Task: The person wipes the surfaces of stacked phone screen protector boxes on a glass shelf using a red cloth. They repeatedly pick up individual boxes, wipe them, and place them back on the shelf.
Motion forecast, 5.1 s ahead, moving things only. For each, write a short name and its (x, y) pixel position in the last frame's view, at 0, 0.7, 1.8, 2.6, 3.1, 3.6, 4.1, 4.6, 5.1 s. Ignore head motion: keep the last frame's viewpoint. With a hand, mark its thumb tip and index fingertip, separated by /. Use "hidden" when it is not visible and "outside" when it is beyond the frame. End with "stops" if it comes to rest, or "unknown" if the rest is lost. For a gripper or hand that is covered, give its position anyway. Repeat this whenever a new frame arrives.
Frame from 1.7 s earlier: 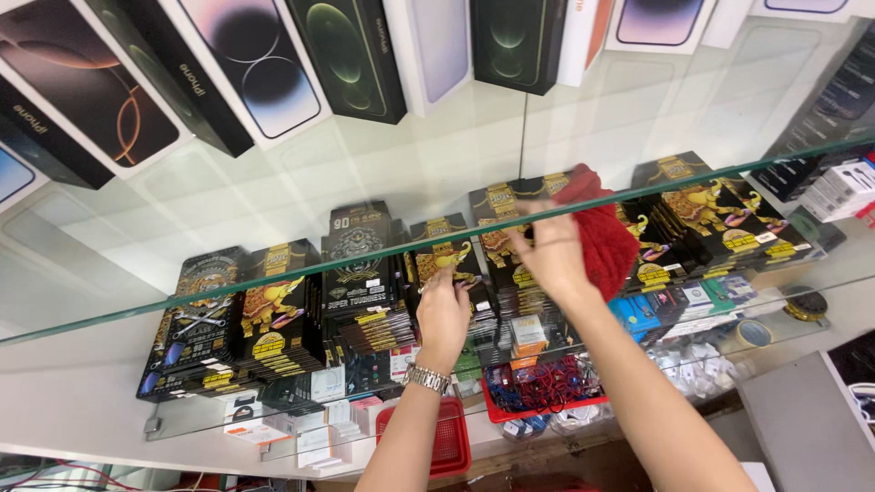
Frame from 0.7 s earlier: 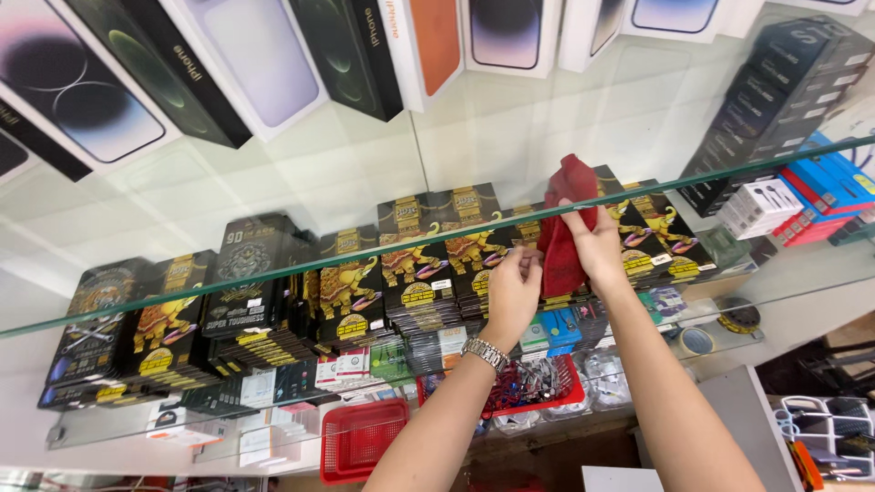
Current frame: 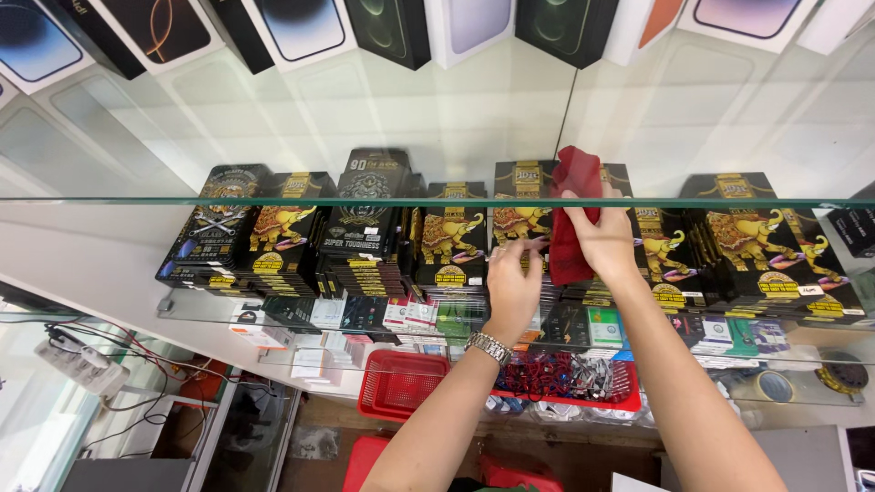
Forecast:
red cloth: (574, 215) (551, 213) (561, 226) (561, 226) (550, 223) (646, 211) (607, 228) stops
left hand: (536, 252)/(537, 248) (437, 278)/(441, 237) (430, 264)/(437, 233) (434, 290)/(440, 255) (478, 271)/(464, 246) (516, 227)/(490, 228) (514, 225)/(492, 234) (521, 223)/(495, 226) (507, 222)/(484, 231)
right hand: (565, 200)/(587, 190) (510, 239)/(529, 195) (474, 270)/(467, 242) (470, 295)/(473, 274) (535, 245)/(563, 196) (648, 217)/(682, 206) (599, 250)/(599, 243) (593, 259)/(595, 249) (590, 254)/(597, 239)

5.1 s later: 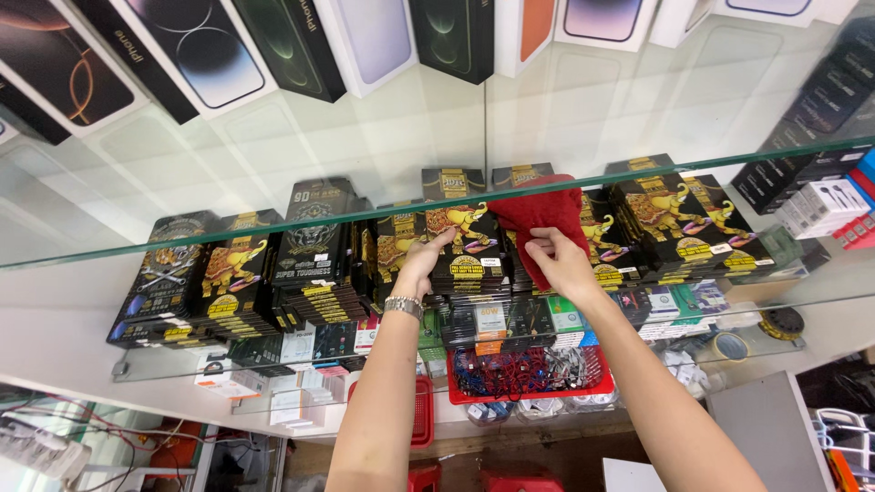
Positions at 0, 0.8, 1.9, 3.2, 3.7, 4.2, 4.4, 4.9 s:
stack of black and gold screen protector boxes: (461, 231) (665, 204) (664, 224) stops
stack of black and gold screen protector boxes: (483, 287) (483, 287) (483, 287) (472, 251) (463, 252) (456, 221) (561, 230) (708, 186)
left hand: (454, 229)/(438, 241) (589, 209)/(592, 206) (464, 222)/(466, 228) (429, 262)/(431, 252) (430, 243)/(421, 249) (426, 237)/(421, 233) (529, 231)/(534, 219) (666, 174)/(660, 170)
right hand: (530, 246)/(535, 232) (696, 226)/(662, 231) (533, 248)/(525, 262) (478, 276)/(476, 280) (475, 280)/(461, 280) (529, 249)/(518, 249) (591, 243)/(610, 224) (757, 188)/(751, 185)

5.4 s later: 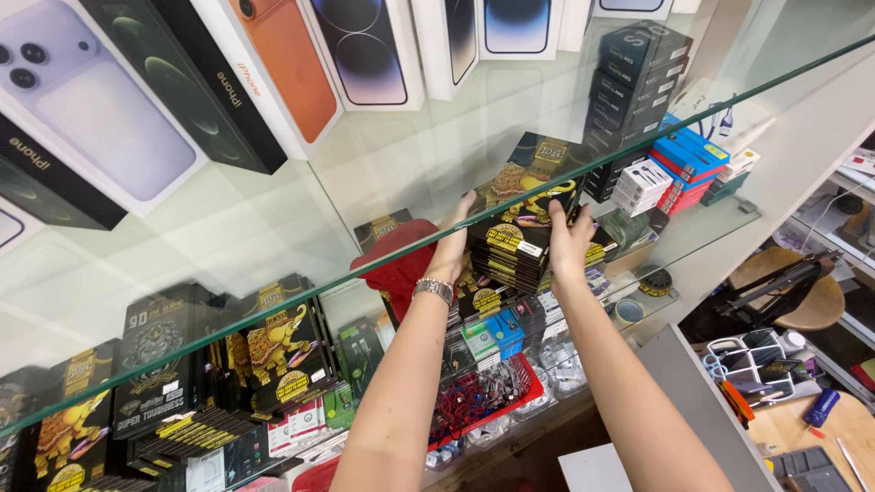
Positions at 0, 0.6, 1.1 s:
red cloth: (398, 262) (389, 274) (365, 355)
stack of black and gold screen protector boxes: (526, 201) (509, 192) (509, 192)
left hand: (469, 194)/(481, 198) (303, 295)/(312, 288) (308, 351)/(290, 320)
right hand: (553, 200)/(589, 202) (387, 293)/(373, 254) (346, 384)/(342, 347)

